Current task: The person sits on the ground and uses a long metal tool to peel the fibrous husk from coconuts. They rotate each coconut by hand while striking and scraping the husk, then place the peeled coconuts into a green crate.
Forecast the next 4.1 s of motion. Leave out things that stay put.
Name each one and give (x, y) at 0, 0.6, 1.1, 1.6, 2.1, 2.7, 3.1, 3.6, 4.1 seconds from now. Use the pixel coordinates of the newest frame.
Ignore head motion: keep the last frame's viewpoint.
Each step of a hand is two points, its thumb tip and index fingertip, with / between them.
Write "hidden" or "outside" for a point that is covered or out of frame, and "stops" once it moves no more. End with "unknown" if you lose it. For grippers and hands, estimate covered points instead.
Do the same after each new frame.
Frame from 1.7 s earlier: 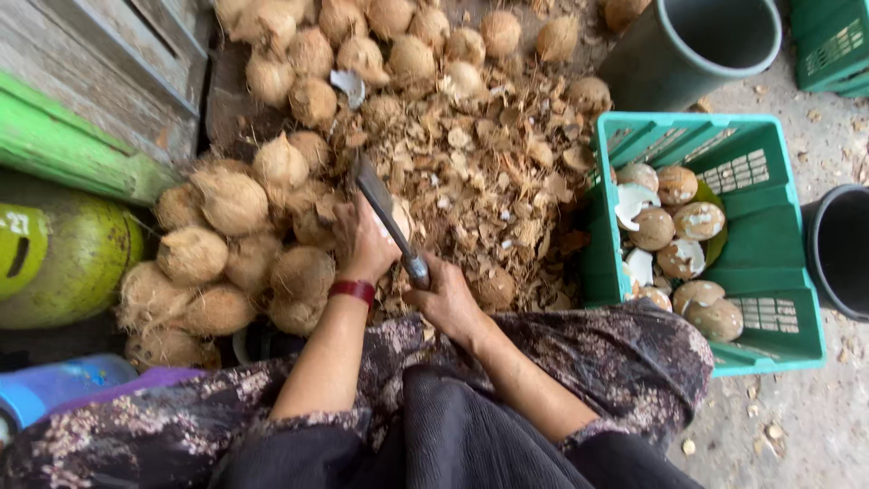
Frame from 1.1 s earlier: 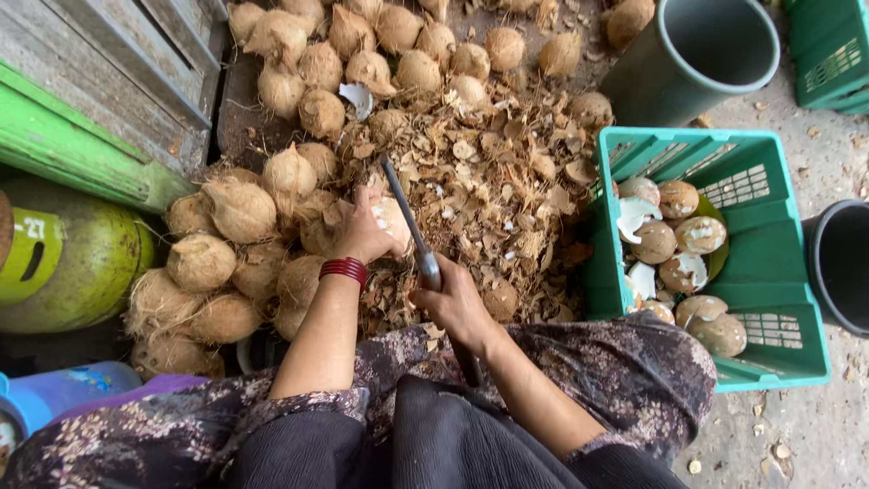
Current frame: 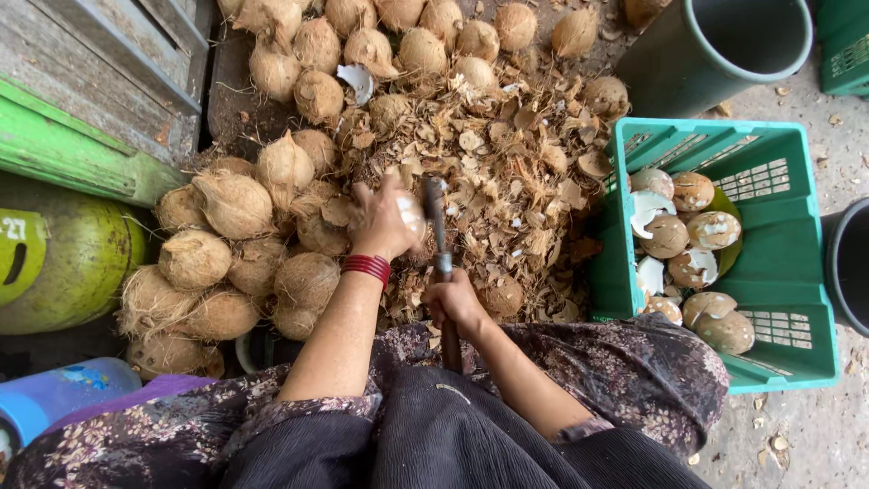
wooden-handled metal cleaver: (443, 261) (472, 255) (460, 269) (430, 257) (426, 266) (440, 271) (449, 254) (440, 252) (441, 255)
left hand: (423, 249)/(397, 182) (401, 246)/(398, 195) (410, 263)/(413, 197) (411, 259)/(395, 196) (411, 257)/(385, 193) (405, 259)/(395, 194) (416, 257)/(390, 195) (408, 253)/(386, 196) (415, 262)/(391, 202)
right hand: (428, 294)/(434, 283) (445, 289)/(455, 280) (440, 292)/(450, 295) (423, 302)/(431, 292) (420, 299)/(426, 291) (428, 307)/(437, 296) (425, 284)/(438, 281) (425, 288)/(435, 282) (425, 293)/(436, 287)

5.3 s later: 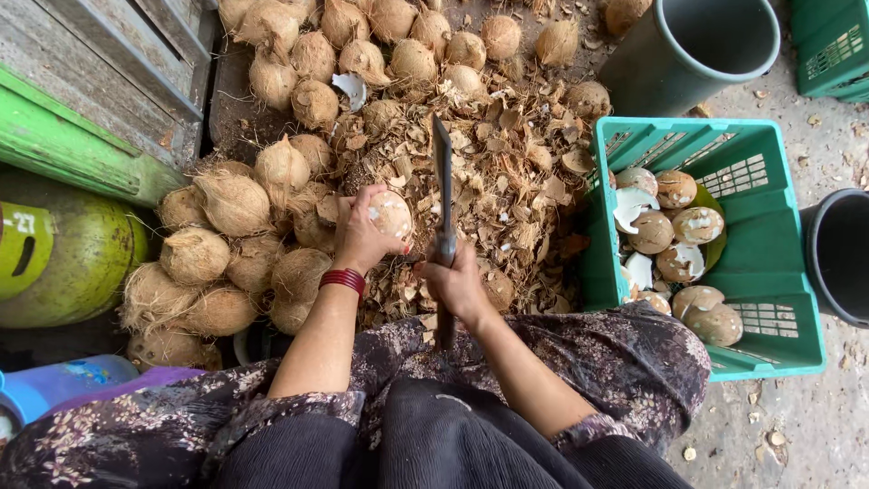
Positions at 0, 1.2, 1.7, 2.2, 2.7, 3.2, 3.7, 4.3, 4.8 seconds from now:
wooden-handled metal cleaver: (445, 239) (456, 253) (440, 255) (431, 254) (434, 255) (429, 250) (429, 255) (437, 240) (425, 271)
left hand: (406, 251)/(382, 194) (415, 250)/(383, 199) (403, 267)/(388, 199) (398, 256)/(386, 193) (393, 253)/(385, 190) (391, 257)/(385, 195) (397, 253)/(372, 194) (397, 250)/(377, 187) (403, 232)/(371, 197)
right hand: (423, 280)/(432, 277) (430, 289)/(438, 286) (427, 288)/(440, 283) (420, 289)/(430, 280) (421, 283)/(429, 273) (417, 284)/(427, 277) (414, 285)/(423, 284) (415, 269)/(422, 264) (407, 294)/(415, 283)

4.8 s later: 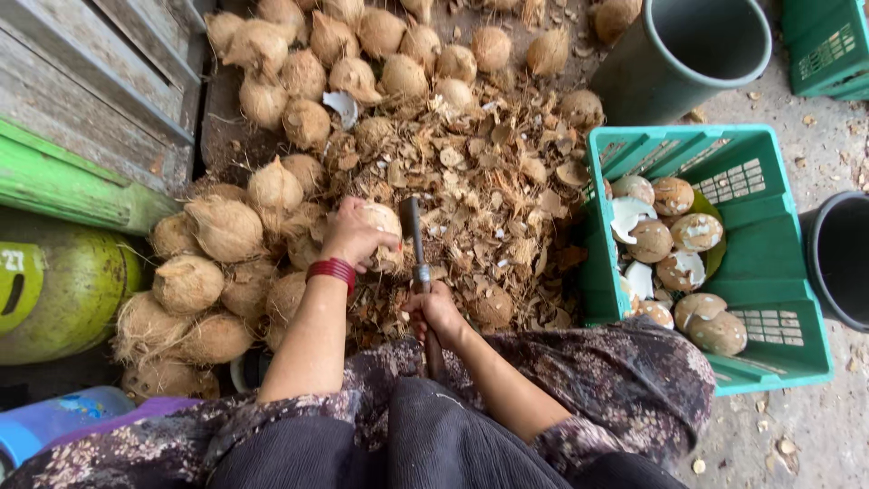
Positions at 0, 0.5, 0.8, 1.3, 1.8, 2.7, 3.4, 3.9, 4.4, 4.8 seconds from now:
wooden-handled metal cleaver: (421, 276) (430, 269) (433, 282) (431, 268) (443, 263) (438, 272) (431, 272) stops
peeled coconut with small white nicks: (377, 228) (375, 239) (377, 248) (388, 240) (390, 237) (385, 239) (392, 233) (386, 225) stops
left hand: (398, 237)/(364, 202) (385, 225)/(346, 225) (383, 241)/(369, 212) (405, 269)/(376, 215) (405, 265)/(383, 218) (406, 264)/(371, 212) (412, 264)/(387, 207) (402, 261)/(384, 203) stops
right hand: (403, 300)/(411, 289) (421, 302)/(428, 294) (423, 312)/(431, 307) (416, 303)/(426, 296) (424, 300)/(432, 297) (425, 303)/(432, 298) (420, 297)/(429, 291) (414, 298)/(423, 290) stops

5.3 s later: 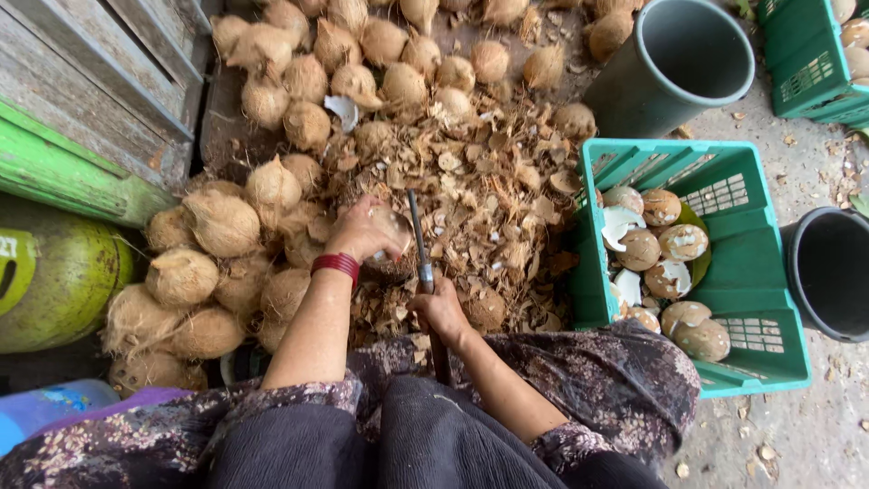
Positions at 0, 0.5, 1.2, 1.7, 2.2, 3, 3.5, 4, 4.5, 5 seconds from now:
wooden-handled metal cleaver: (425, 273) (429, 266) (436, 277) (427, 277) (439, 264) (432, 275) (439, 267) (447, 259) (443, 259) (451, 256)
left hand: (399, 254)/(385, 203) (400, 256)/(384, 206) (401, 261)/(385, 206) (403, 274)/(390, 213) (382, 253)/(388, 201) (389, 257)/(392, 206) (411, 264)/(392, 203) (410, 261)/(393, 204) stops
right hand: (414, 303)/(422, 294) (409, 300)/(421, 294) (418, 298)/(424, 293) (419, 299)/(425, 295) (419, 292)/(427, 288) (419, 303)/(424, 304) (424, 299)/(431, 293) (427, 290)/(437, 289) stops

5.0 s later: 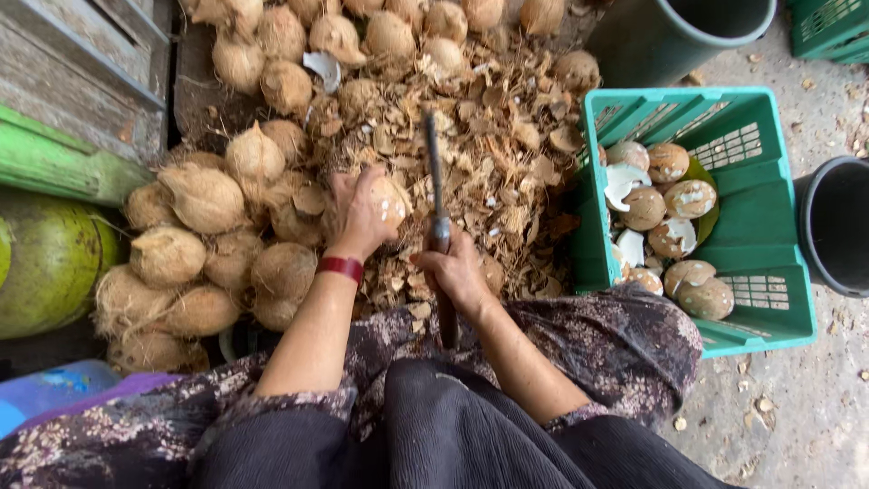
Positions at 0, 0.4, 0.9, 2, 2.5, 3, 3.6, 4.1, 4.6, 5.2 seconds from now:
wooden-handled metal cleaver: (441, 230) (421, 243) (430, 248) (414, 255) (440, 248) (427, 216) (436, 237) stops
peeled coconut with small white nicks: (382, 204) (382, 210) (378, 209) (377, 207) (363, 204) (376, 206) (377, 245) (377, 245) (377, 245) (397, 196)
partly shelled coconut with white patch: hidden hidden hidden hidden hidden hidden outside outside outside (462, 169)
left hand: (394, 236)/(378, 175) (393, 227)/(376, 172) (388, 243)/(385, 181) (392, 230)/(380, 172) (381, 232)/(360, 171) (400, 234)/(360, 181) (327, 219)/(295, 150) unknown
right hand: (419, 264)/(430, 261) (411, 276)/(419, 269) (416, 282)/(425, 279) (407, 276)/(412, 269) (428, 279)/(433, 274) (440, 244)/(446, 213) (480, 220)/(490, 184) (437, 242)/(436, 216) (422, 238)/(418, 215) (464, 199)/(480, 146)

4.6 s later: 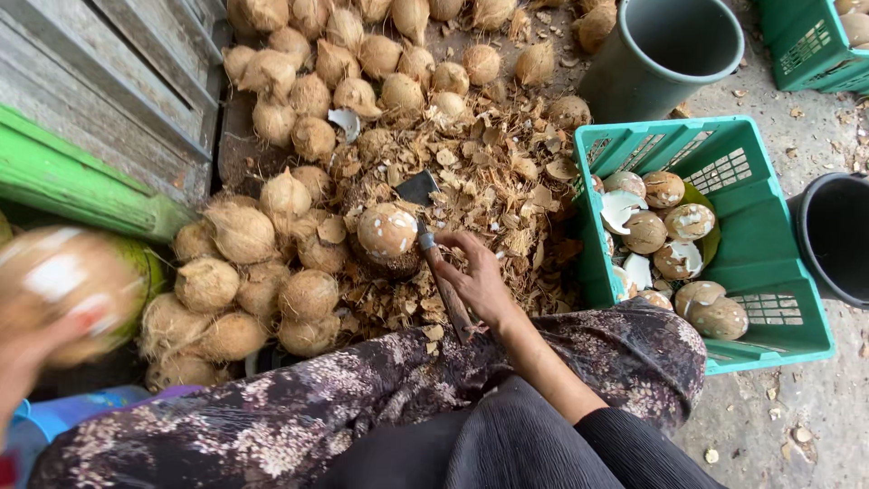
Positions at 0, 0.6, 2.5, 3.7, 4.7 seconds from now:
wooden-handled metal cleaver: (426, 240) (426, 240) (426, 240) (433, 278) (423, 283)
peeled coconut with small white nicks: (387, 231) (414, 221) (36, 435) stops
partly shelled coconut with white patch: (65, 292) (475, 199) (433, 219) (371, 254) (371, 251)
left hand: (164, 276)/(85, 208) (422, 251)/(410, 187) unknown
right hand: (435, 261)/(432, 240) (478, 227)/(494, 178) (424, 230)/(459, 182) (428, 309)/(430, 301) (426, 315)/(426, 311)

